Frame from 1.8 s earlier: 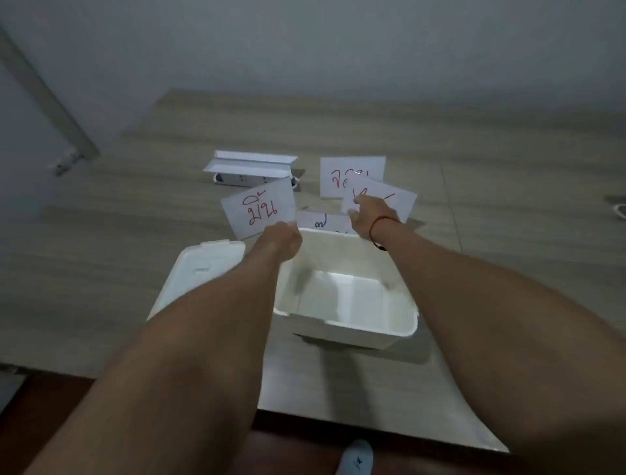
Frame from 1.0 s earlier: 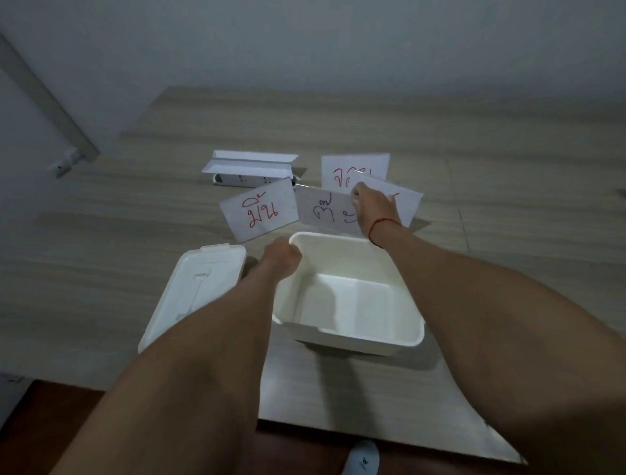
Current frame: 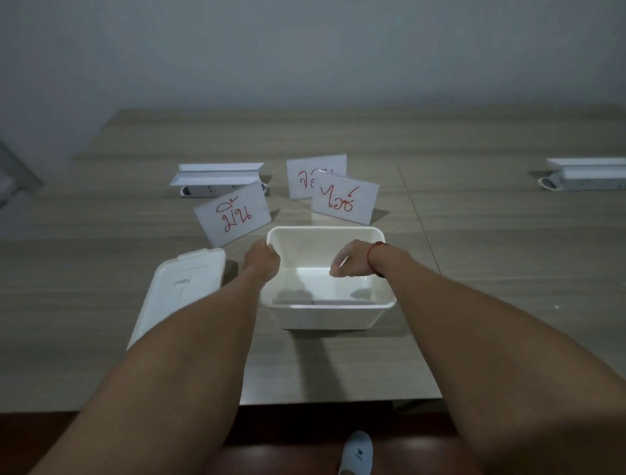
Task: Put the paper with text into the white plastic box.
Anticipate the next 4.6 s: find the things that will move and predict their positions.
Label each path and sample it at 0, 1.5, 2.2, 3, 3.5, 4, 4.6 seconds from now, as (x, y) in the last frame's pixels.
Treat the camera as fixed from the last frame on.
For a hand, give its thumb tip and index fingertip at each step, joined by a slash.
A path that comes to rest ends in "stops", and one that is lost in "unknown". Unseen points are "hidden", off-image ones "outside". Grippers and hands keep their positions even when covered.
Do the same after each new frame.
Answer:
white plastic box: (328, 277) (330, 231) (328, 245) (328, 233) stops
paper card with red text ไอซ์: (344, 199) (331, 185) (332, 200) (322, 254) (322, 254) (322, 254) hidden
paper card with red text มิ้น: (233, 214) (233, 214) (233, 214) (236, 207) (246, 210) (294, 159) (328, 251)
left hand: (267, 245)/(266, 248) (276, 200)/(276, 213) (272, 204)/(274, 214) (236, 185)/(229, 190) (238, 197)/(236, 201) (283, 123)/(276, 136) (319, 221)/(306, 245)
right hand: (332, 274)/(334, 277) (354, 183)/(348, 183) (347, 172)/(342, 177) (314, 192)/(313, 188) (309, 190)/(307, 195) (368, 210)/(378, 201) (378, 223)/(380, 221)

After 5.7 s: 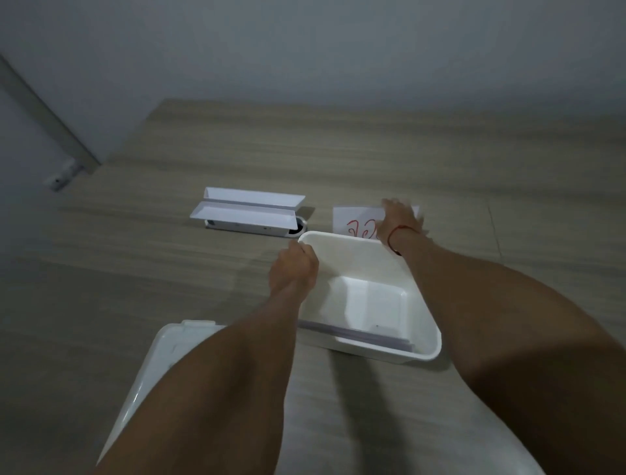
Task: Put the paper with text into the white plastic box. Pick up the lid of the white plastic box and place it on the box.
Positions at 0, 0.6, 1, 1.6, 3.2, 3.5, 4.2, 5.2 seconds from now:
white plastic box: (364, 299) (365, 302) (361, 322) (361, 320) (361, 355) stops
white plastic lid with handle: (161, 362) (161, 362) (161, 362) (161, 362) (179, 424) (107, 326) (79, 271) (262, 250)
paper card with red text จอย: (370, 223) (381, 206) (376, 268) (358, 365) (340, 361) stops
left hand: (301, 242)/(297, 252) (302, 259)/(294, 250) (301, 289)/(295, 270) (294, 295)/(292, 276) (152, 393)/(139, 409) (89, 327)/(78, 313) (55, 310)/(87, 273) (169, 241)/(169, 251)
right hand: (382, 220)/(383, 204) (400, 187)/(395, 174) (401, 219)/(396, 208) (375, 335)/(365, 332) (225, 375)/(212, 372) (156, 277)/(176, 260) (143, 227)/(135, 224) (343, 205)/(364, 210)

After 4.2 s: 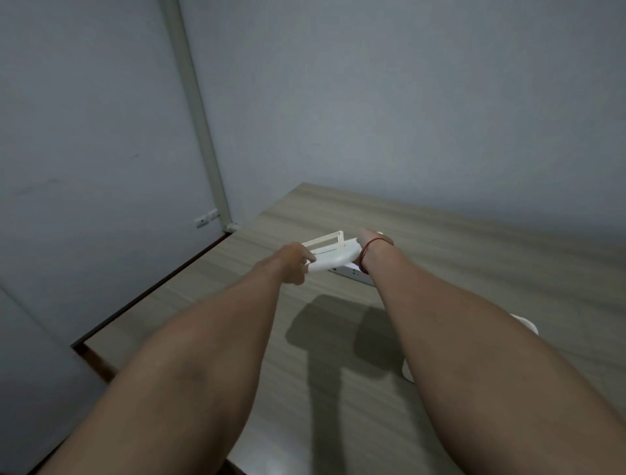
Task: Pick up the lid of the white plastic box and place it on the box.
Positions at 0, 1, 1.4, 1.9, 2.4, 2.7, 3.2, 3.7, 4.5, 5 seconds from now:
white plastic box: (521, 326) (521, 326) (521, 326) (521, 326) (521, 326) (521, 326) (521, 326) (521, 326) (602, 325) (573, 296)
white plastic lid with handle: (331, 255) (417, 272) (474, 321) (471, 336) (470, 339) (470, 339) (471, 339) (472, 333) (472, 330) (471, 314)
left hand: (298, 275)/(310, 263) (359, 256)/(346, 266) (417, 296)/(407, 304) (418, 307)/(402, 312) (417, 309)/(400, 323) (427, 307)/(401, 319) (422, 304)/(411, 310) (424, 298)/(415, 291) (450, 312)/(413, 300) (445, 297)/(414, 277)
right hand: (360, 243)/(359, 239) (478, 257)/(486, 266) (546, 314)/(552, 327) (540, 334)/(545, 349) (535, 336)/(545, 355) (534, 335)/(547, 364) (535, 339)/(547, 367) (542, 339)/(549, 358) (503, 328)/(544, 340) (504, 318)/(535, 328)

